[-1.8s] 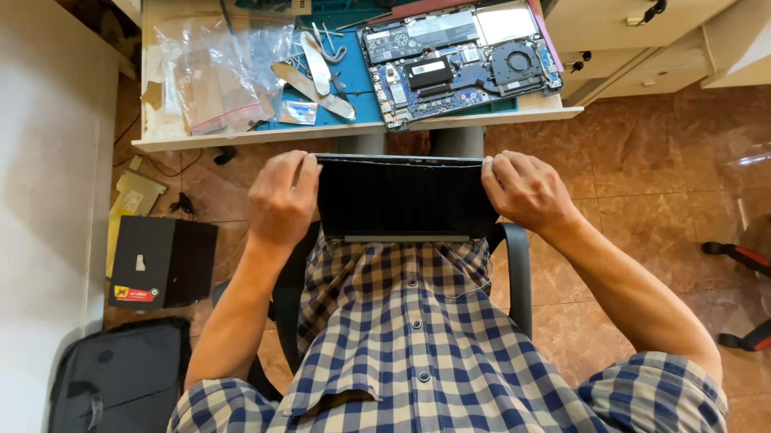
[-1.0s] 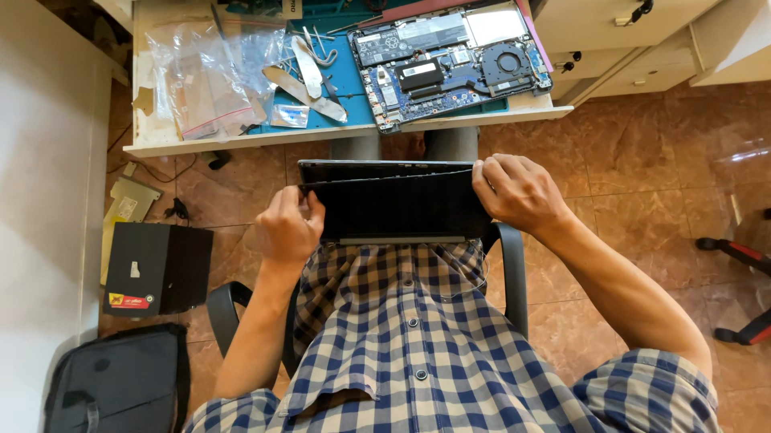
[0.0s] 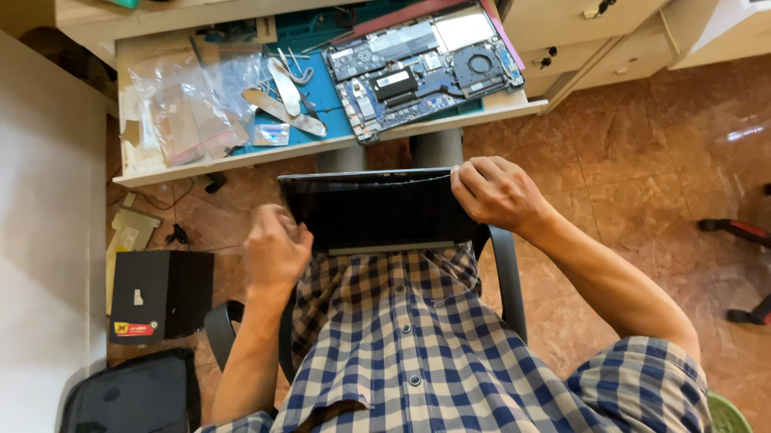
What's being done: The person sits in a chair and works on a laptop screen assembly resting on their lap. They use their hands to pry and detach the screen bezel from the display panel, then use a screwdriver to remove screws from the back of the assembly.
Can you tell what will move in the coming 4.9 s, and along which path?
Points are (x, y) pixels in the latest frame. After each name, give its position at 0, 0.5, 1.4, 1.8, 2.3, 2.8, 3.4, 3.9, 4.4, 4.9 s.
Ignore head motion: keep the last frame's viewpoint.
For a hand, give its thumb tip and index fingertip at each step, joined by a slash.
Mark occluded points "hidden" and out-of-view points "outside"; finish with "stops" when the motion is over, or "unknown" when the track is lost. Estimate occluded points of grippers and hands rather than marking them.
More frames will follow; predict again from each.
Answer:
left hand: (302, 228)/(283, 215) (451, 181)/(453, 176) (450, 201)/(452, 189) (452, 203)/(454, 191) (451, 197)/(452, 188) (450, 196)/(451, 189) (445, 193)/(444, 188) (460, 186)/(458, 182) (467, 174)/(472, 178) (471, 185)/(471, 183)
right hand: (454, 174)/(461, 176) (459, 180)/(466, 185) (472, 181)/(481, 184) (483, 187)/(481, 186) (498, 178)/(482, 181) (503, 180)/(489, 171) (493, 181)/(501, 175) (497, 186)/(502, 176) (490, 181)/(501, 175) (490, 193)/(491, 199)

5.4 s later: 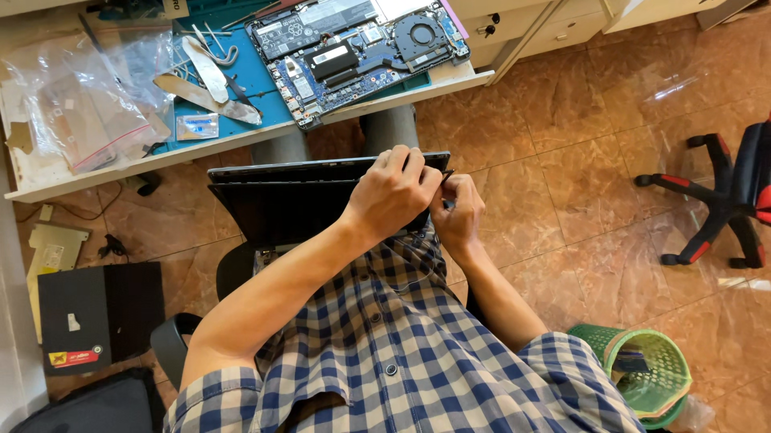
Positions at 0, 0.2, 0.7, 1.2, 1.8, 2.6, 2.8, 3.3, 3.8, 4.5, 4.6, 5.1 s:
laptop display panel assembly: (331, 201) (332, 202) (330, 199) (327, 199) (322, 194) (318, 204) (324, 216) (337, 237) stops
black plastic screen bezel frame: (334, 208) (334, 209) (333, 207) (332, 207) (327, 201) (323, 209) (329, 219) (343, 237) stops
left hand: (425, 173)/(421, 170) (425, 173)/(422, 171) (423, 170)/(418, 170) (421, 168)/(416, 170) (413, 162)/(408, 167) (388, 162)/(382, 140) (366, 178)/(352, 152) (264, 223)/(245, 219) (256, 224)/(243, 224) (261, 249)/(251, 250) (255, 246)/(249, 249) (260, 263)/(251, 266)
right hand: (440, 180)/(443, 190) (441, 181)/(444, 190) (430, 200)/(439, 205) (424, 216)/(435, 217) (419, 220)/(428, 220) (413, 230)/(418, 224) (415, 232)/(418, 228) (427, 246)/(429, 238) stops

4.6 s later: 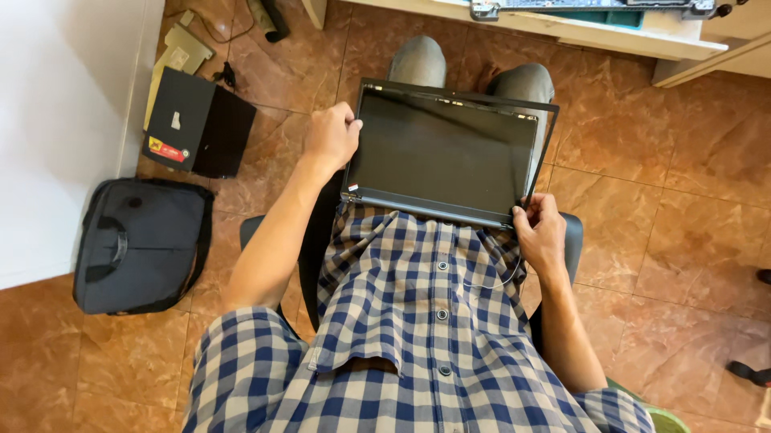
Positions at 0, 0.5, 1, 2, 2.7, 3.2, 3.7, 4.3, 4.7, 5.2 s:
laptop display panel assembly: (441, 155) (441, 157) (442, 156) (442, 157) (457, 195) (472, 192) (489, 186) (455, 187) (445, 181) (442, 179)
black plastic screen bezel frame: (448, 152) (445, 152) (447, 153) (447, 155) (458, 197) (472, 195) (488, 188) (455, 189) (446, 184) (442, 180)
left hand: (358, 124)/(351, 124) (354, 142)/(345, 142) (357, 147)/(346, 148) (350, 187)/(351, 152) (326, 177)/(339, 172) (344, 183)/(338, 177) (383, 172)/(372, 163) (373, 180)/(353, 171) (376, 172)/(349, 168) (373, 170)/(353, 166)
right hand: (517, 210)/(525, 203) (518, 209)/(525, 202) (517, 210)/(524, 202) (520, 210)/(525, 201) (610, 217)/(572, 199) (582, 212)/(565, 232) (620, 221)/(652, 183) (477, 198)/(484, 195) (374, 153)/(393, 160) (372, 166)/(375, 164)

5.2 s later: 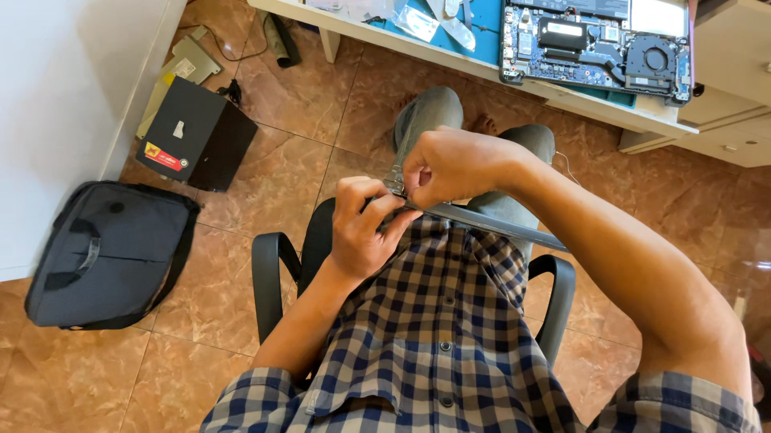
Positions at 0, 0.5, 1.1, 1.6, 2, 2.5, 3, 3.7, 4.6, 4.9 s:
laptop display panel assembly: (479, 221) (482, 221) (501, 226) (506, 224) (516, 223) (517, 221) (508, 223) (506, 226) (498, 231) (507, 238)
black plastic screen bezel frame: (479, 223) (482, 222) (500, 228) (506, 226) (516, 225) (516, 223) (507, 225) (505, 228) (497, 233) (506, 240)
left hand: (417, 207)/(401, 202) (415, 206)/(400, 198) (418, 209)/(405, 200) (422, 209)/(411, 201) (443, 212)/(430, 200) (492, 228)/(479, 212) (570, 260)/(563, 240) (581, 255)/(581, 253) (565, 252)/(556, 248) (508, 261)/(482, 239)
right hand: (413, 203)/(413, 201) (414, 201)/(414, 199) (580, 261)/(613, 265) (582, 252)/(596, 257) (588, 247)/(602, 254) (587, 246)/(602, 253) (592, 256)/(623, 263) (589, 258)/(596, 262) (579, 257)/(595, 264) (573, 266)/(594, 269)

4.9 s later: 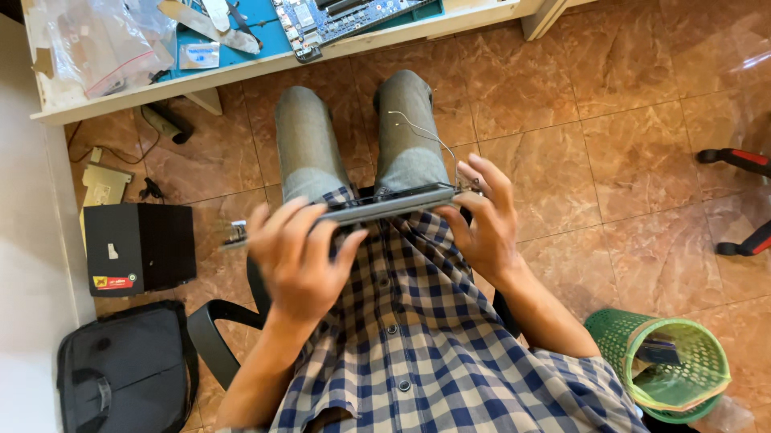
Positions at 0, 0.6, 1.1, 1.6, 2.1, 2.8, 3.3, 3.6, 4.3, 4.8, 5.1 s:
laptop display panel assembly: (355, 212) (359, 231) (353, 177) (348, 177) stops
black plastic screen bezel frame: (355, 214) (359, 233) (353, 176) (349, 171) (348, 175) (349, 176) (349, 171) (344, 165) (344, 163) (356, 139) (356, 141)
left hand: (365, 233)/(333, 225) (218, 261)/(262, 235) (288, 212)/(270, 197) (275, 220)/(268, 219) (273, 224)/(264, 215) (276, 240)/(267, 224) (272, 245)/(269, 234) (273, 248)/(268, 233) (287, 250)/(285, 237) (290, 255)/(281, 248) (287, 253)/(285, 251)
right hand: (434, 203)/(454, 196) (505, 229)/(482, 185) (458, 178)/(465, 147) (367, 236)/(363, 218) (374, 237)/(363, 220) (371, 231)/(363, 223) (372, 227)/(366, 226) (368, 223)/(366, 222) (371, 222)/(368, 221) (375, 200)/(371, 195) (377, 194)/(370, 189)

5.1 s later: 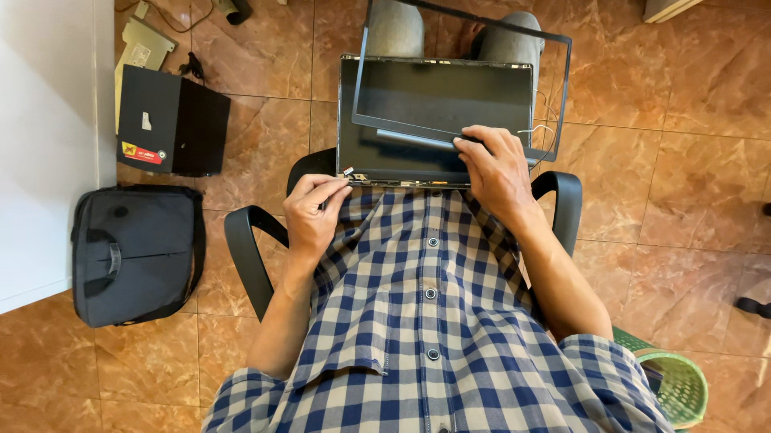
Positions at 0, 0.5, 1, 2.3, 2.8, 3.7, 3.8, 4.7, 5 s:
laptop display panel assembly: (436, 120) (434, 121) (433, 120) (422, 137) (416, 137) (428, 127) (428, 128) (425, 132) (434, 124)
black plastic screen bezel frame: (461, 82) (468, 77) (468, 75) (403, 33) outside outside outside outside hidden
left hand: (349, 185)/(348, 182) (342, 186)/(342, 185) (341, 186)/(341, 183) (334, 173)/(339, 165) (346, 179)/(346, 171) (350, 178)/(347, 181) (349, 179)/(345, 182) (346, 182)/(344, 179) (346, 174)/(348, 172)
right hand: (462, 150)/(457, 142) (469, 148)/(463, 139) (468, 147)/(462, 138) (430, 123)/(421, 116) (398, 104)/(381, 104) outside outside (571, 80)/(562, 71) (550, 144)/(544, 133)

